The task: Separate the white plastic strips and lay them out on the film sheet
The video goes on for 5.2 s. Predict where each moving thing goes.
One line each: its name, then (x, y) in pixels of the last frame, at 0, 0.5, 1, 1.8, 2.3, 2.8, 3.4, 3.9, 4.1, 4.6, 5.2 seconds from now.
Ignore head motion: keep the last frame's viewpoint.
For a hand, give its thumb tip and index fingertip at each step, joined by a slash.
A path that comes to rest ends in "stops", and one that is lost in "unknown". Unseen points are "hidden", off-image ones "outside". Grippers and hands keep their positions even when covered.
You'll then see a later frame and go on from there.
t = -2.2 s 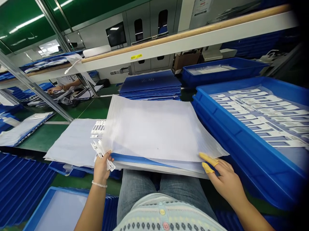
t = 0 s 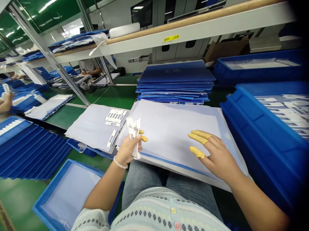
pair of white plastic strips: (136, 135) (156, 148) (157, 149) (165, 153) (164, 152) (154, 145) (134, 111) (135, 107) stops
white plastic strip: (132, 137) (151, 147) (151, 148) (157, 153) (156, 155) (150, 149) (128, 139) stops
left hand: (141, 135)/(142, 134) (154, 140)/(161, 134) (161, 151)/(164, 131) (175, 163)/(174, 136) (172, 167)/(178, 146) (157, 150)/(166, 144) (129, 133)/(130, 128) stops
right hand: (190, 149)/(187, 138) (163, 170)/(162, 154) (170, 171)/(168, 163) (174, 186)/(169, 171) (179, 184)/(166, 180) (159, 171)/(156, 166) (138, 126)/(136, 121) (136, 115)/(136, 113) stops

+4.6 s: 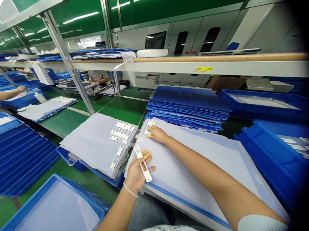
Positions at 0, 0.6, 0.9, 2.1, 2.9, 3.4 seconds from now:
white plastic strip: (143, 163) (142, 163) (142, 164) (146, 142) (153, 138) (148, 135)
left hand: (143, 157)/(144, 150) (143, 157)/(144, 150) (143, 157)/(144, 150) (146, 154)/(139, 143) (149, 137)/(148, 131) (150, 130)/(148, 128)
right hand: (147, 135)/(147, 130) (146, 135)/(146, 129) (147, 134)/(146, 130) (156, 150)/(153, 149) (157, 135)/(155, 130) (150, 133)/(150, 131)

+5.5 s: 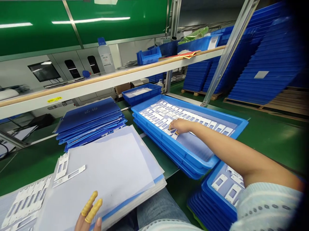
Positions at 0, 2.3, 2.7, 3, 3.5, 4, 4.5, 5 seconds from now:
pair of white plastic strips: hidden (176, 120) (131, 145) (89, 189) (76, 214) (78, 215) (77, 218) (84, 206)
white plastic strip: hidden (174, 124) (132, 156) (85, 203) outside outside outside (76, 229)
right hand: (178, 132)/(170, 131) (180, 125)/(175, 121) (137, 150)/(134, 142) (101, 197)/(95, 188) (105, 217)/(95, 190) (103, 228)/(95, 193) (100, 210)/(93, 208) (93, 207)/(91, 205)

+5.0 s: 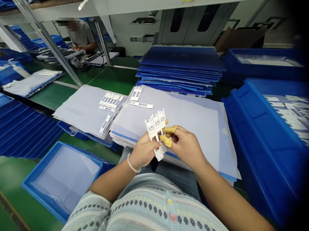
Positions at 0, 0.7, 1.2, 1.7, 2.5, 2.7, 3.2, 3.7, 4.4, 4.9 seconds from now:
pair of white plastic strips: (160, 130) (126, 126) (124, 126) (124, 123) (124, 124) (124, 124) (123, 124) (123, 123) (125, 117) (125, 117)
white plastic strip: (154, 138) (107, 135) (116, 131) (112, 133) (114, 135) (114, 134) (112, 133) (111, 135) (116, 135) (133, 126)
left hand: (164, 144)/(165, 130) (109, 141)/(112, 131) (118, 133)/(117, 128) (114, 131)/(112, 136) (117, 133)/(116, 128) (116, 133)/(115, 128) (115, 131)/(115, 127) (113, 133)/(114, 129) (111, 130)/(118, 117) (122, 132)/(119, 121)
right hand: (164, 136)/(160, 133) (133, 118)/(132, 121) (130, 120)/(131, 122) (130, 120)/(130, 122) (127, 120)/(128, 121) (127, 121)/(126, 122) (127, 121)/(126, 122) (126, 119)/(126, 121) (124, 139)/(122, 137) (141, 120)/(140, 123)

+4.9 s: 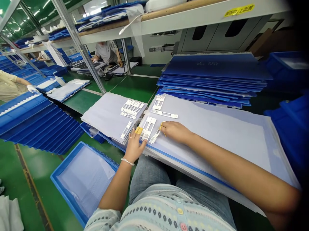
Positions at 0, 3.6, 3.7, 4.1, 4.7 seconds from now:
pair of white plastic strips: hidden outside outside outside (181, 137)
white plastic strip: hidden outside outside outside (176, 140)
left hand: (145, 139)/(142, 129) (153, 138)/(153, 130) (154, 138)/(154, 129) (202, 148)/(205, 134) (168, 128)/(182, 121)
right hand: (165, 129)/(164, 132) outside outside outside (190, 144)/(184, 139)

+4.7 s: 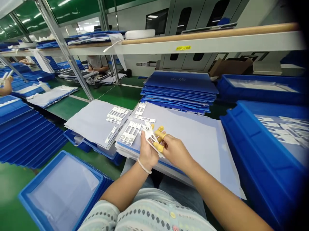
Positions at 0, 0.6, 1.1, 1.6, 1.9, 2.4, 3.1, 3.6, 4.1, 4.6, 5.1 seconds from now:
pair of white plastic strips: (153, 137) (158, 145) (161, 149) (162, 148) (162, 147) (165, 148) (167, 149) (171, 152) (172, 151) (156, 134) (149, 110)
white plastic strip: (150, 140) (148, 151) (150, 153) (153, 154) (153, 152) (152, 151) (152, 153) (155, 156) (157, 155) (145, 138) (127, 135)
left hand: (143, 130)/(154, 124) (152, 146)/(161, 134) (149, 148)/(163, 137) (153, 145)/(170, 140) (154, 146)/(170, 135) (156, 141)/(167, 135) (159, 150)/(171, 138) (165, 156)/(177, 142) (170, 155)/(185, 141) (153, 138)/(162, 127) (131, 130)/(131, 121)
right hand: (160, 143)/(156, 139) (173, 163)/(162, 156) (170, 177)/(163, 157) (167, 176)/(162, 161) (169, 174)/(161, 163) (171, 169)/(164, 163) (176, 179)/(174, 155) (182, 188)/(178, 156) (183, 179)/(182, 152) (158, 157)/(154, 149) (146, 122)/(145, 117)

